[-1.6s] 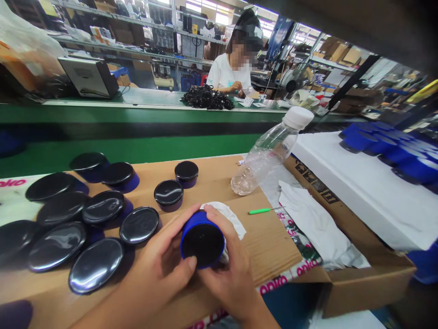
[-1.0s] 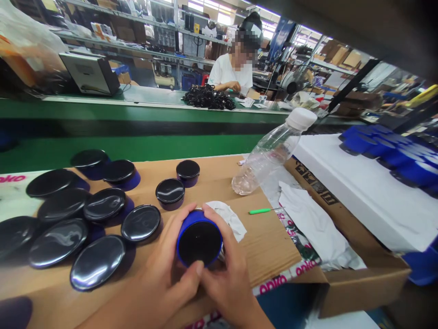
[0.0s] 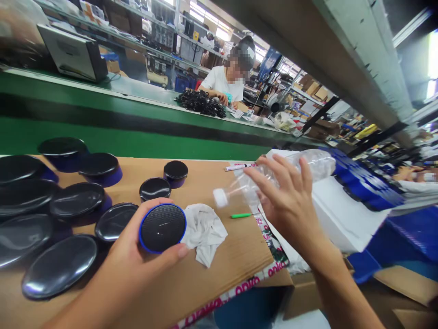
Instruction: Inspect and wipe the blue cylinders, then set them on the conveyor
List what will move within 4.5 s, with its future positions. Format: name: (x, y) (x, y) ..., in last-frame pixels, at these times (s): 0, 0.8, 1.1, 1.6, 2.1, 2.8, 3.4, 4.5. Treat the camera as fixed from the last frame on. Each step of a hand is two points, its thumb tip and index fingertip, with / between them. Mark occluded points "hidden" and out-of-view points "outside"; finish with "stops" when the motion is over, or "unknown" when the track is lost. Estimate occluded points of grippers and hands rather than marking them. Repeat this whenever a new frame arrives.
blue cylinder with black cap: (163, 228) (171, 237) (179, 250) (180, 260) (180, 257) (180, 250) (177, 256) (173, 251)
clear plastic bottle with white cap: (274, 178) (273, 190) (254, 146) (247, 148) stops
small crumpled white cloth: (205, 232) (205, 232) (205, 232) (205, 232) (205, 232) (205, 232) (204, 227) (229, 224)
left hand: (186, 238)/(170, 208) (193, 245)/(181, 216) (195, 259)/(188, 228) (187, 269)/(188, 232) (188, 267)/(194, 234) (188, 265)/(194, 230) (187, 261)/(195, 230) (182, 254)/(187, 227)
right hand: (264, 191)/(245, 172) (269, 195)/(254, 177) (233, 157)/(258, 133) (228, 222)/(224, 223) (209, 248)/(209, 246) (193, 249)/(181, 254) (196, 244)/(182, 247) (245, 220)/(246, 218)

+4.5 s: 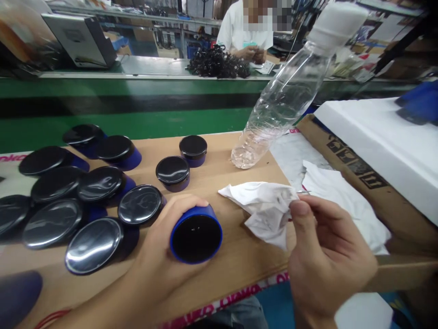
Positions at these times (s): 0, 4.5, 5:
blue cylinder with black cap: (193, 150) (189, 213) (185, 213)
small crumpled white cloth: (266, 208) (216, 186) (216, 186)
left hand: (207, 237)/(208, 210) (150, 201)/(182, 182) (160, 209)/(164, 175)

